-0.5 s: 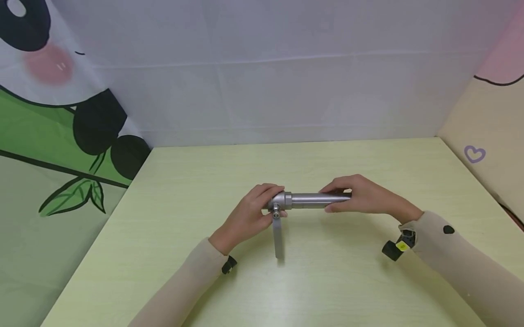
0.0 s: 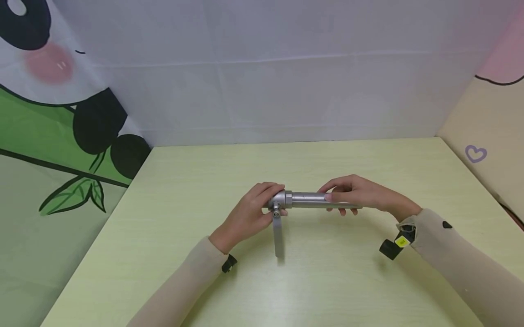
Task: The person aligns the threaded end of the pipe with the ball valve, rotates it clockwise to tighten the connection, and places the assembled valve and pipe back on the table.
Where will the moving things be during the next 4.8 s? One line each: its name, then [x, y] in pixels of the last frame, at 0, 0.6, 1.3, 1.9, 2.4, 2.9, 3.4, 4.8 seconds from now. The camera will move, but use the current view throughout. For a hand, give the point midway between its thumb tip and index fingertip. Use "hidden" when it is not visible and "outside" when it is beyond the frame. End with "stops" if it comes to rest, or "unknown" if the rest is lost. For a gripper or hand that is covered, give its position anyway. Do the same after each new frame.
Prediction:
metal ball valve with lever: [278, 202] [279, 201] [279, 201] [279, 197] [279, 198] [280, 196] [279, 192] [281, 187]
silver metal pipe: [324, 200] [325, 201] [325, 201] [325, 195] [326, 197] [327, 196] [324, 192] [316, 187]

